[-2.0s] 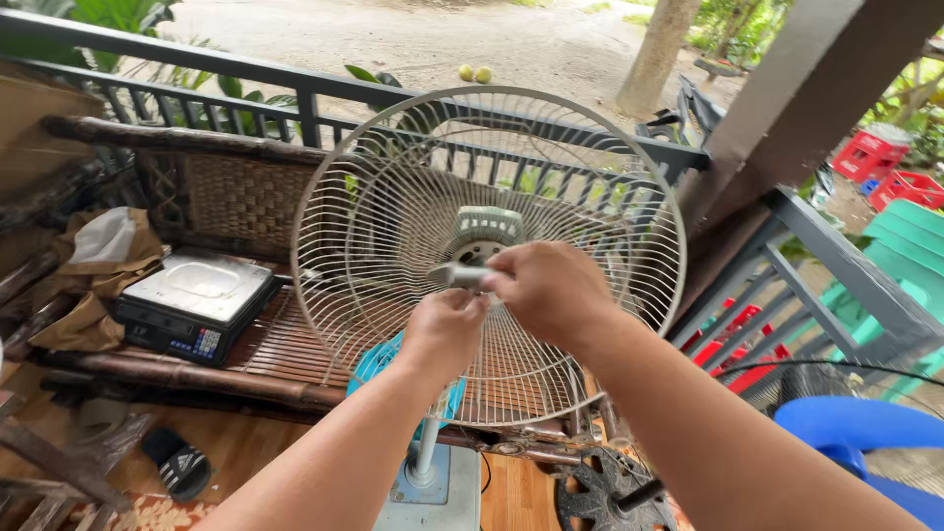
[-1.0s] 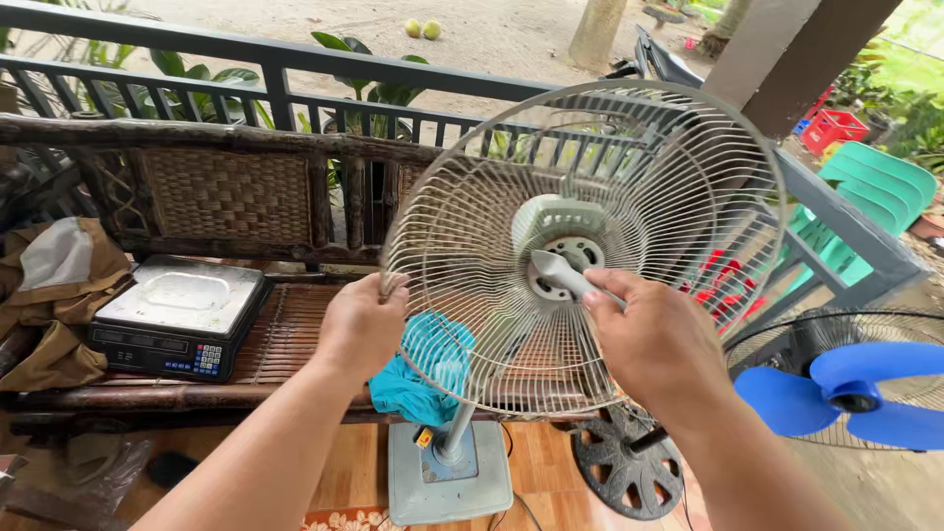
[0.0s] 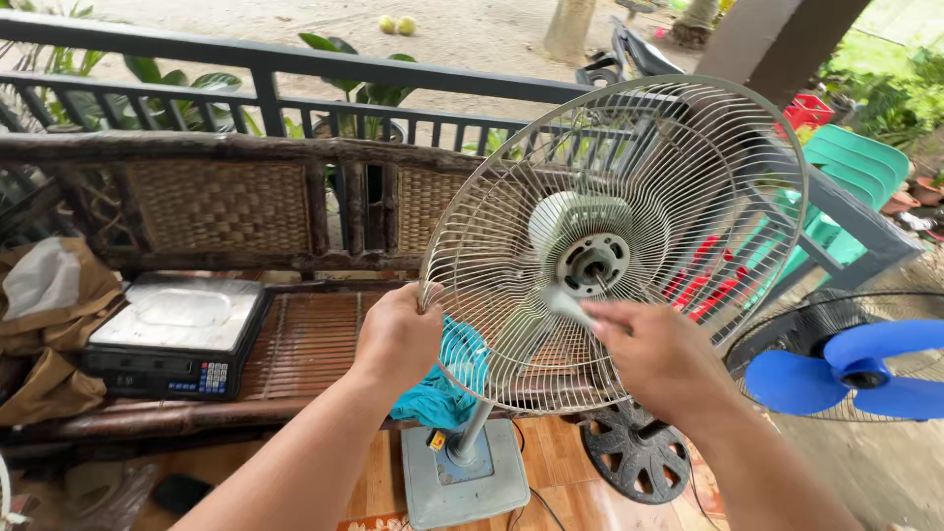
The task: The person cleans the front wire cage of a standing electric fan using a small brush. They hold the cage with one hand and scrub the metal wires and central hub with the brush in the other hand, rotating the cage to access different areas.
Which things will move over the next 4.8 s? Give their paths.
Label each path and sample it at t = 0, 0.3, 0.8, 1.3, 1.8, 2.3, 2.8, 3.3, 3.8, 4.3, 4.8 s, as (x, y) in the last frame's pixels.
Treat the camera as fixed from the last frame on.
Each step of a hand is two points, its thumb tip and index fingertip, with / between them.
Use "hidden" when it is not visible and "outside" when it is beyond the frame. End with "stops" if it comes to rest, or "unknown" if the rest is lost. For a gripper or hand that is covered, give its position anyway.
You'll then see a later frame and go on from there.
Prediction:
small grey cleaning brush: (575, 310) (555, 280) (545, 251) (534, 216) (512, 353) (547, 393) (544, 397) (655, 372) (574, 414) (859, 221) (655, 371)
left hand: (435, 302)/(437, 289) (438, 307)/(438, 294) (434, 334)/(442, 311) (422, 348)/(445, 306) (423, 339)/(446, 305) (431, 335)/(437, 297) (434, 332)/(434, 304) (434, 338)/(432, 323) stops
right hand: (598, 309)/(591, 287) (556, 323)/(546, 325) (508, 354)/(495, 378) (552, 265)/(528, 294) (522, 375)/(540, 405) (565, 420)/(565, 426) (549, 419)/(545, 431) (671, 408)/(668, 400) (586, 434)/(599, 449) (841, 266)/(843, 303) (674, 395)/(665, 396)

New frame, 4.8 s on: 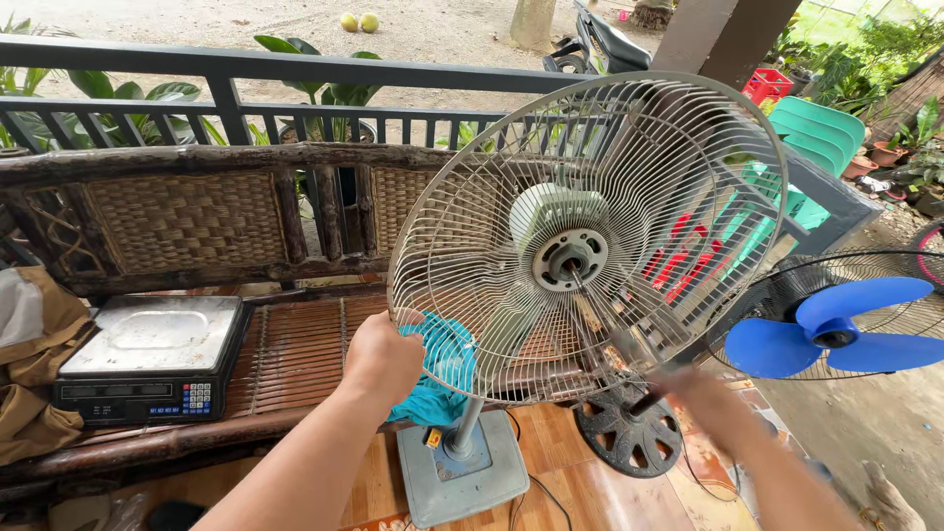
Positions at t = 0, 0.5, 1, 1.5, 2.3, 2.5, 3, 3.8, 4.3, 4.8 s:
small grey cleaning brush: (637, 361) (748, 214) (745, 196) (716, 275) (734, 214) (704, 210) (661, 226) (710, 184) (440, 314) (633, 352)
right hand: (656, 385)/(649, 386) (728, 238)/(755, 261) (732, 231)/(742, 259) (695, 283)/(695, 325) (714, 231)/(690, 270) (708, 209)/(687, 253) (688, 227)/(680, 273) (713, 202)/(685, 245) (450, 332)/(464, 360) (622, 373)/(627, 397)

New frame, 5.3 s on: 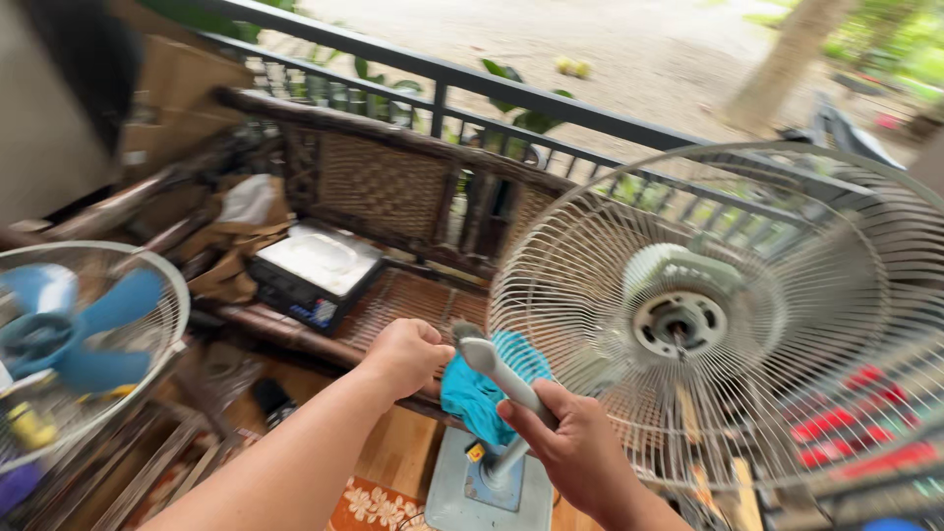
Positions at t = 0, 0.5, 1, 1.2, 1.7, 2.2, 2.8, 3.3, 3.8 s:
small grey cleaning brush: (506, 381) (324, 338) (208, 277) (198, 268) (214, 271) (221, 266) (131, 267) (79, 282) (113, 321)
light blue five-blade fan propeller: (41, 339) (41, 339) (41, 339) (41, 339) (41, 339) (41, 339) outside (101, 151) (248, 167)
left hand: (455, 350)/(442, 347) (322, 351)/(318, 360) (191, 342)/(178, 355) (172, 333)/(145, 336) (177, 329)/(137, 334) (168, 330)/(88, 357) (29, 254)/outside (141, 194)/(111, 200) (188, 333)/(173, 340)
right hand: (506, 408)/(521, 426) (352, 356)/(365, 368) (242, 297)/(249, 306) (232, 286)/(236, 295) (244, 284)/(252, 292) (249, 277)/(256, 286) (159, 282)/(161, 292) (125, 156)/(109, 192) (246, 180)/(238, 205)

